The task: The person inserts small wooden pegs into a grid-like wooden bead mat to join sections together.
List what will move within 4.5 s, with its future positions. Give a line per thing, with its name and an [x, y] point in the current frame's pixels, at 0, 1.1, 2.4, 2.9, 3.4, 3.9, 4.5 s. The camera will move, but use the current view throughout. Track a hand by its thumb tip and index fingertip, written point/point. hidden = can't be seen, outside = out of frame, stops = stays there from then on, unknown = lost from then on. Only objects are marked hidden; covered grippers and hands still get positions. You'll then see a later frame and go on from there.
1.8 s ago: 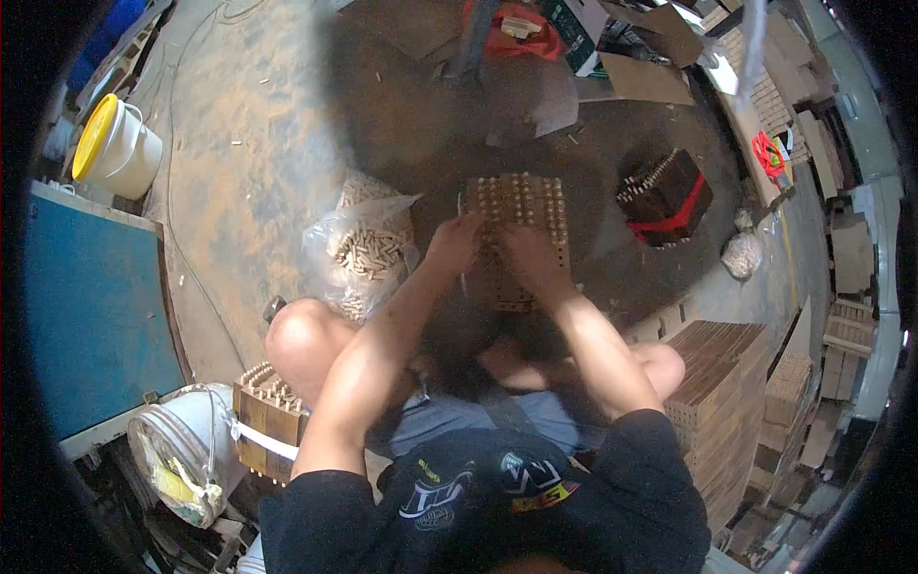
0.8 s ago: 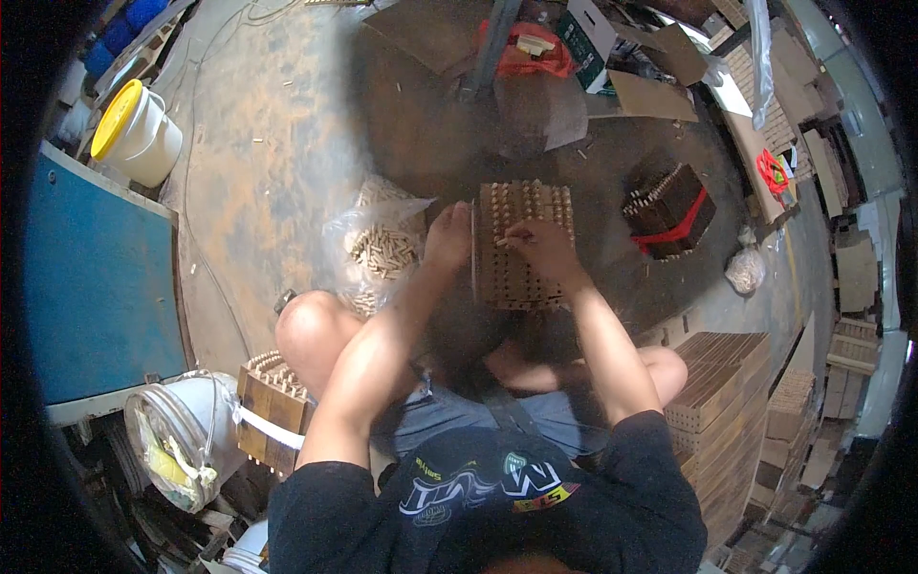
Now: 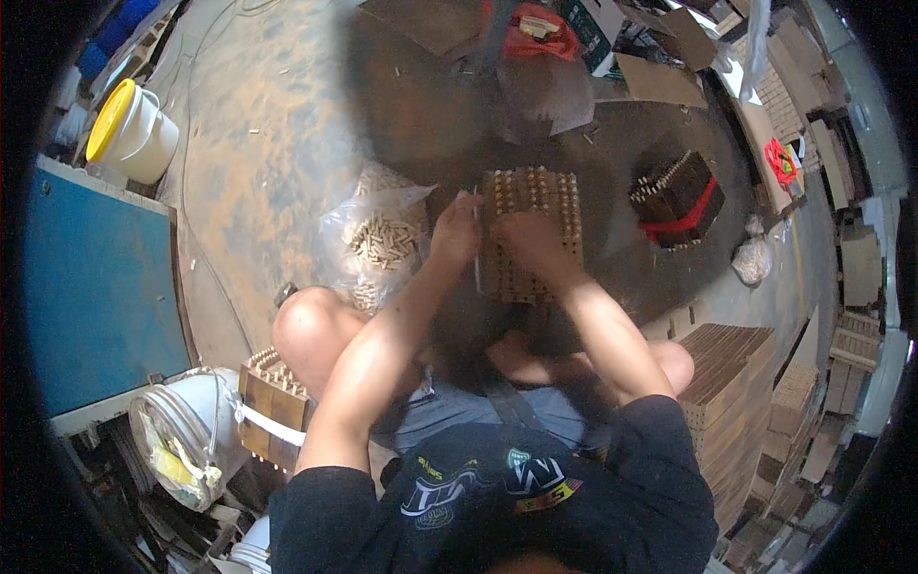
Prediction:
small wooden peg: hidden hidden [520, 266] [509, 258] [523, 251] [535, 243] hidden
left hand: [468, 195]/[484, 207] [497, 260]/[512, 255] [513, 248]/[514, 249] [502, 246]/[507, 258] [528, 273]/[533, 260] [507, 262]/[516, 253] [503, 255]/[514, 246]
right hand: [508, 238]/[504, 234] [548, 236]/[552, 233] [558, 232]/[560, 227] [540, 229]/[536, 220] [538, 270]/[539, 263] [545, 237]/[545, 230] [531, 275]/[534, 261]

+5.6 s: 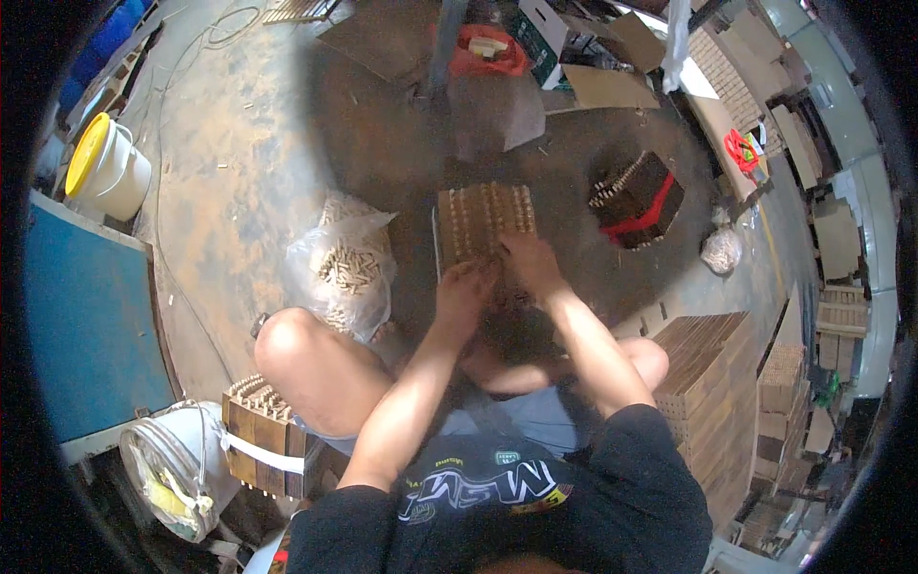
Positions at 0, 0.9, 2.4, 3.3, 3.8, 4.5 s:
left hand: [489, 280]/[490, 269] [493, 296]/[496, 276] [476, 269]/[480, 255] [488, 280]/[486, 256] [444, 263]/[466, 261] [349, 239]/[355, 238]
right hand: [507, 253]/[503, 242] [487, 299]/[483, 288] [511, 255]/[506, 248] [487, 280]/[485, 272] [507, 252]/[509, 247] [505, 288]/[507, 268]

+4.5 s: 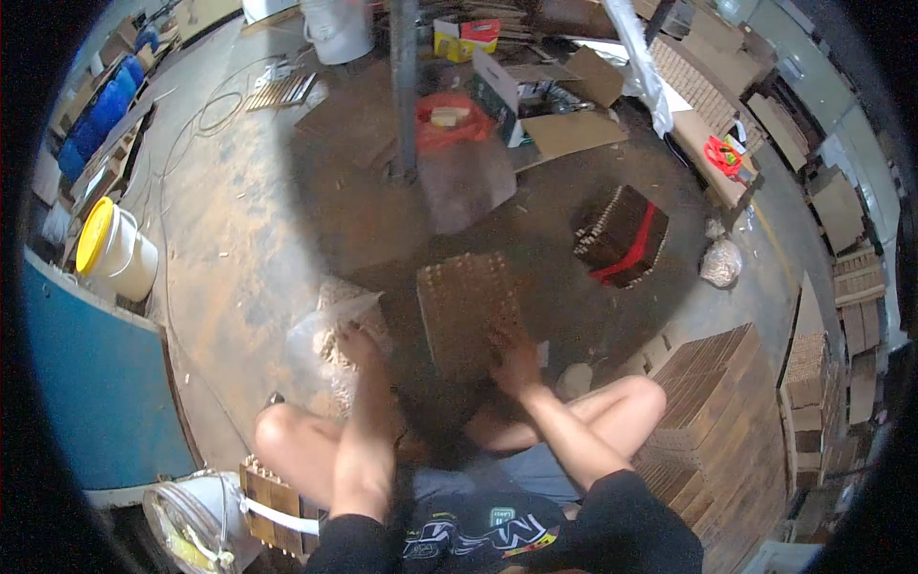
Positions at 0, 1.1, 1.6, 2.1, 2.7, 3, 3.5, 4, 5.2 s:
handful of wooden pegs: hidden hidden [341, 343] [444, 339] [455, 340] [433, 336] [446, 332] [462, 342] [467, 340]
small wooden peg: hidden hidden hidden hidden hidden [484, 335] [504, 329] hidden hidden
left hand: [345, 322]/[351, 320] [349, 327]/[344, 324] [349, 341]/[348, 344] [454, 334]/[456, 327] [470, 334]/[474, 327] [444, 326]/[442, 322] [440, 319]/[449, 326] [459, 339]/[465, 328] [462, 325]/[479, 329]
right hand: [492, 353]/[491, 334] [478, 356]/[481, 341] [484, 354]/[489, 337] [461, 364]/[461, 351] [481, 354]/[483, 346] [500, 332]/[504, 324] [513, 330]/[504, 319] [487, 337]/[484, 324] [475, 341]/[475, 331]

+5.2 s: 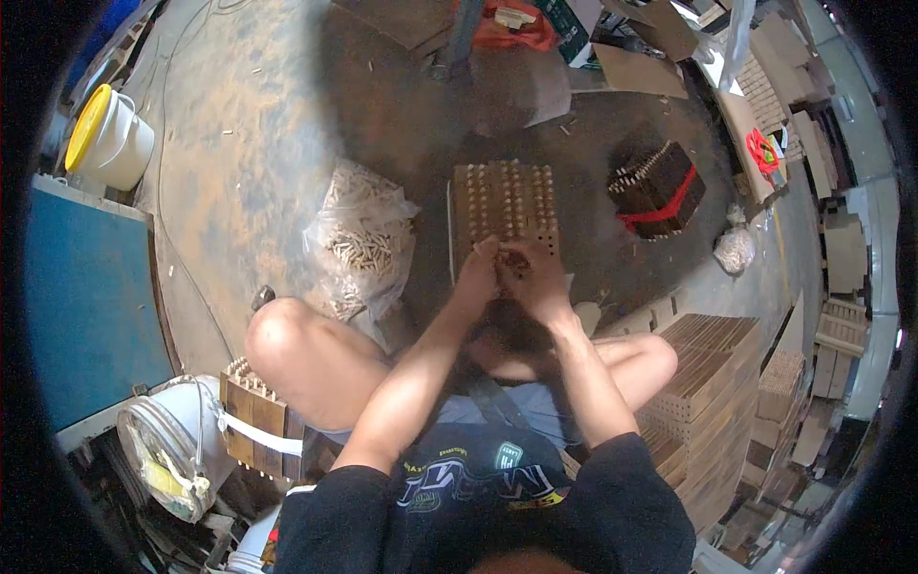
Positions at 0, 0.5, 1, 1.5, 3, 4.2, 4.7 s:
handful of wooden pegs: [492, 254] [474, 242] [479, 245] [455, 235] [487, 244] [441, 234] [477, 246]
left hand: [491, 237]/[507, 245] [469, 229]/[482, 234] [491, 253]/[486, 238] [456, 223]/[466, 231] [492, 245]/[494, 232] [437, 220]/[450, 220] [483, 240]/[489, 227]
right hand: [508, 258]/[509, 246] [528, 247]/[529, 236] [514, 250]/[511, 240] [506, 231]/[509, 224] [487, 246]/[489, 233] [487, 239]/[482, 231] [487, 252]/[489, 239]

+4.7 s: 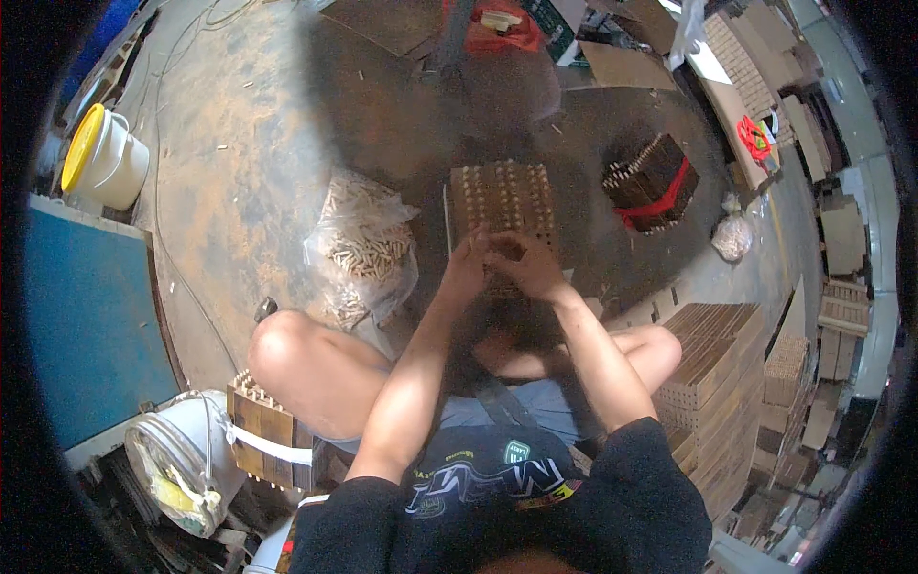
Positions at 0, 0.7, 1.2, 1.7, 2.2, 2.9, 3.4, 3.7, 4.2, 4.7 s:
handful of wooden pegs: [478, 247] [465, 247] [477, 246] [504, 255] [461, 245] [501, 277] [492, 258] [490, 254] [480, 255] [507, 279]
small wooden peg: [488, 247] [524, 247] [522, 250] hidden hidden hidden hidden hidden hidden hidden
small wooden peg: hidden hidden hidden hidden hidden [508, 266] [547, 246] [551, 235] [540, 232] hidden
left hand: [484, 241]/[489, 228] [477, 245]/[481, 240] [480, 241]/[490, 237] [503, 250]/[513, 246] [465, 232]/[475, 230] [515, 277]/[517, 272] [503, 258]/[504, 255] [501, 249]/[499, 251] [495, 246]/[496, 247] [508, 268]/[505, 273]
right hand: [488, 252]/[490, 239] [537, 242]/[536, 238] [529, 258]/[525, 245] [515, 261]/[515, 252] [520, 258]/[521, 248] [512, 268]/[516, 259] [554, 252]/[556, 247] [553, 235]/[556, 228] [547, 239]/[548, 225] [538, 300]/[538, 290]

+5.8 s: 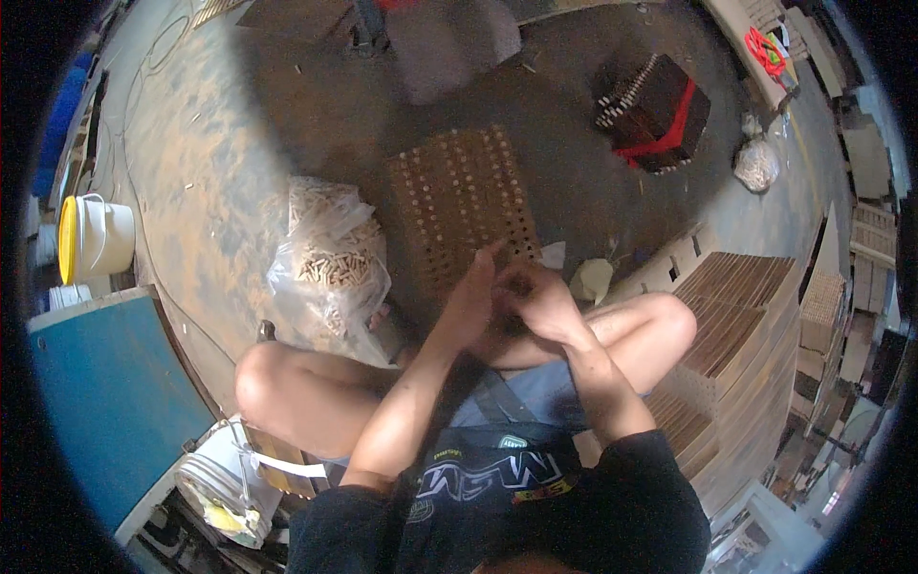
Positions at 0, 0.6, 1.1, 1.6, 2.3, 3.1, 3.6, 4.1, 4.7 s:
handful of wooden pegs: [492, 270] [459, 254] [453, 253] [459, 271] [447, 265] [458, 257] [467, 261] [455, 261] [448, 263]
small wooden peg: hidden hidden hidden hidden hidden [474, 244] [539, 215] [535, 214] [526, 214]
left hand: [482, 251]/[505, 245] [440, 232]/[477, 231] [430, 231]/[471, 238] [432, 243]/[467, 237] [445, 246]/[449, 232] [454, 243]/[461, 233] [461, 244]/[476, 241] [440, 239]/[453, 229] [454, 251]/[455, 236]
right hand: [506, 287]/[508, 276] [537, 208]/[538, 197] [531, 204]/[530, 192] [479, 293]/[473, 271] [544, 215]/[543, 208] [510, 240]/[507, 218] [548, 212]/[553, 207] [534, 219]/[532, 207] [525, 226]/[523, 208]

